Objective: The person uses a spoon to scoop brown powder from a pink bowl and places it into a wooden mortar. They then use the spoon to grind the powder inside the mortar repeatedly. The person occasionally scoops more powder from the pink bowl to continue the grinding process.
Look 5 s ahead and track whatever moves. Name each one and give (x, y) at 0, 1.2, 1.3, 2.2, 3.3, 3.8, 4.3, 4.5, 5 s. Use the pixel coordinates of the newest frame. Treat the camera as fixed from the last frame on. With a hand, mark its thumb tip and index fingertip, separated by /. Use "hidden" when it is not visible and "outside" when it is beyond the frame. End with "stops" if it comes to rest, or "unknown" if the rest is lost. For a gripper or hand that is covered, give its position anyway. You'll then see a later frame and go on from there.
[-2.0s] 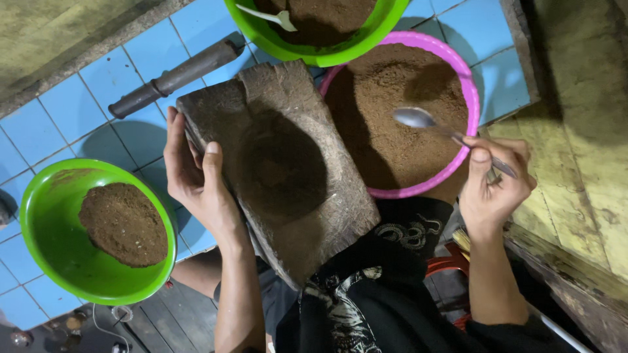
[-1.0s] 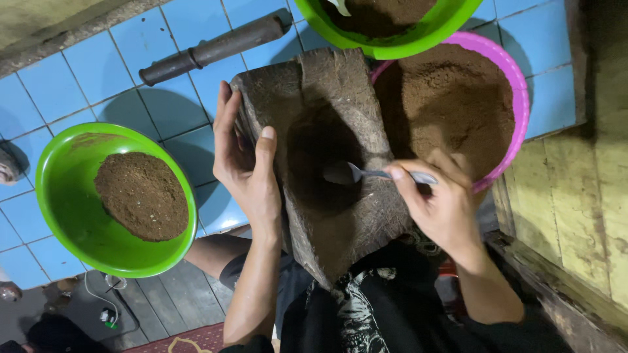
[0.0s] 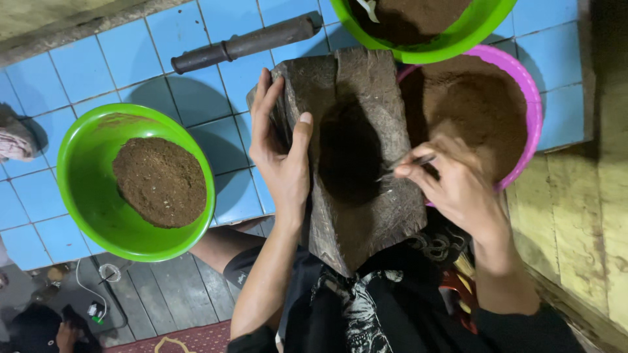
metal spoon: (402, 169) (377, 151) (382, 147) (374, 156) (380, 139) (394, 159) (380, 164) (388, 163) (535, 154)
right hand: (400, 171)/(405, 162) (364, 158)/(351, 149) (372, 155)/(359, 145) (364, 161)/(352, 151) (384, 150)/(375, 139) (387, 162)/(377, 158) (394, 154)/(381, 156) (404, 154)/(391, 156) (574, 152)/(551, 148)

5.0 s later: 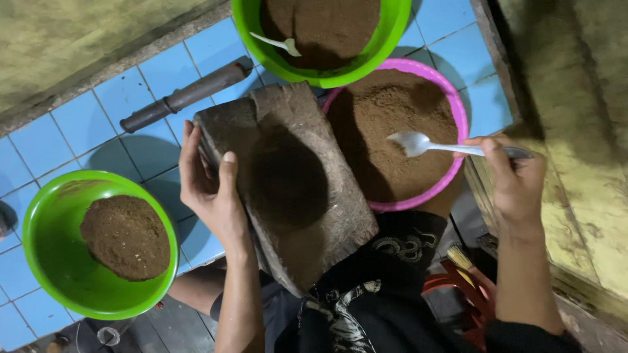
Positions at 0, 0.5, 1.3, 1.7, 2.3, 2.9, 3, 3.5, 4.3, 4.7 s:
metal spoon: (453, 148) (457, 151) (318, 182) (320, 180) (322, 157) (329, 172) (350, 193) (333, 208) (343, 176) (339, 191)
right hand: (484, 140)/(465, 141) (480, 157)/(476, 154) (309, 190)/(314, 184) (311, 187)/(315, 180) (326, 161)/(319, 151) (338, 178)/(329, 171) (362, 197)/(355, 188) (324, 208)/(319, 200) (349, 183)/(347, 173) (326, 198)/(331, 192)

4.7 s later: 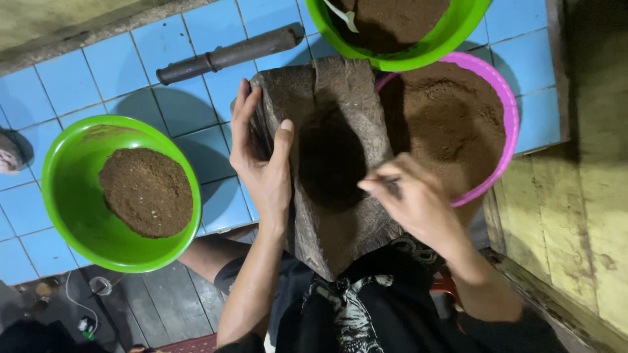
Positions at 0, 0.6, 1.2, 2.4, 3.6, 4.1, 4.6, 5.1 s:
metal spoon: (383, 180) (386, 159) (372, 166) (407, 161) (381, 157) (370, 179) (353, 174) (426, 164)
right hand: (369, 186)/(372, 181) (386, 165)/(384, 157) (370, 162)/(362, 162) (420, 177)/(413, 167) (379, 158)/(376, 147) (363, 179)/(360, 173) (363, 173)/(357, 169) (455, 164)/(445, 161)

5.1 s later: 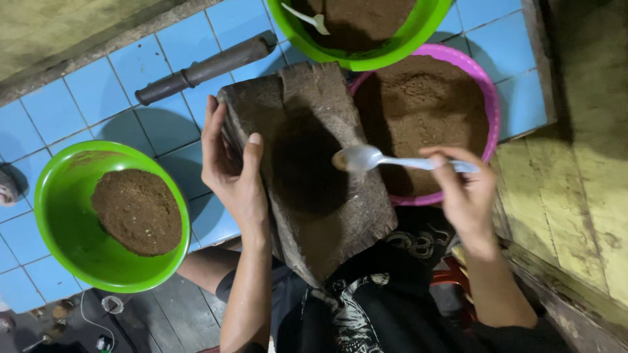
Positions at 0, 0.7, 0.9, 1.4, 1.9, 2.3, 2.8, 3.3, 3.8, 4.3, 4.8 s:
metal spoon: (404, 162) (473, 160) (401, 171) (372, 176) (327, 196) (348, 173) (356, 166) (370, 193) (344, 172) (347, 161) (341, 158)
right hand: (433, 159)/(423, 157) (496, 171)/(497, 162) (421, 175)/(421, 165) (357, 181)/(361, 176) (318, 200)/(317, 201) (329, 181)/(326, 179) (354, 177)/(352, 171) (376, 192)/(376, 188) (331, 174)/(330, 169) (348, 166)/(342, 157) (332, 158)/(328, 156)

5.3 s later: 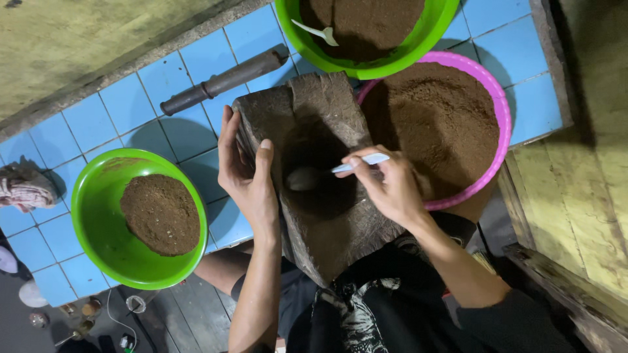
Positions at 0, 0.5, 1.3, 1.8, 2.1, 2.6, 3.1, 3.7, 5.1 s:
metal spoon: (339, 170) (487, 143) (362, 165) (355, 167) (355, 166) (355, 168) (337, 164) (357, 159) (340, 188)
right hand: (350, 161)/(342, 163) (501, 155)/(494, 144) (361, 169)/(353, 162) (343, 172)/(333, 165) (343, 170)/(331, 163) (345, 172)/(338, 165) (345, 179)/(331, 170) (360, 166)/(355, 157) (359, 187)/(350, 186)

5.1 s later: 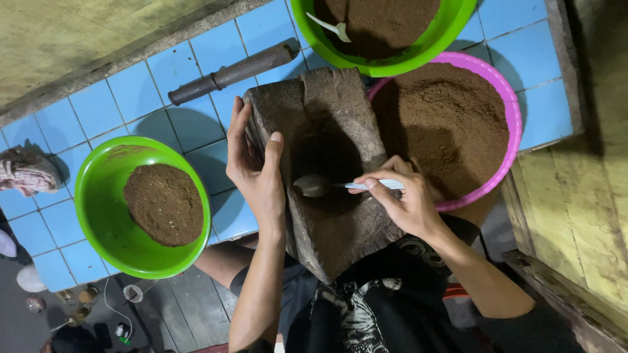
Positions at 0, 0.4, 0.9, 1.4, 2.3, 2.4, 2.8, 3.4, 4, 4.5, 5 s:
metal spoon: (347, 185) (454, 156) (495, 156) (361, 179) (351, 190) (343, 202) (364, 189) (364, 171) (352, 159) (357, 157) (361, 151)
right hand: (366, 185)/(357, 184) (495, 158)/(474, 158) (525, 176)/(514, 164) (348, 185)/(352, 180) (337, 191)/(337, 193) (329, 205)/(331, 206) (350, 197)/(351, 194) (350, 176)/(349, 170) (339, 159)/(328, 154) (344, 164)/(331, 158) (358, 155)/(345, 147)

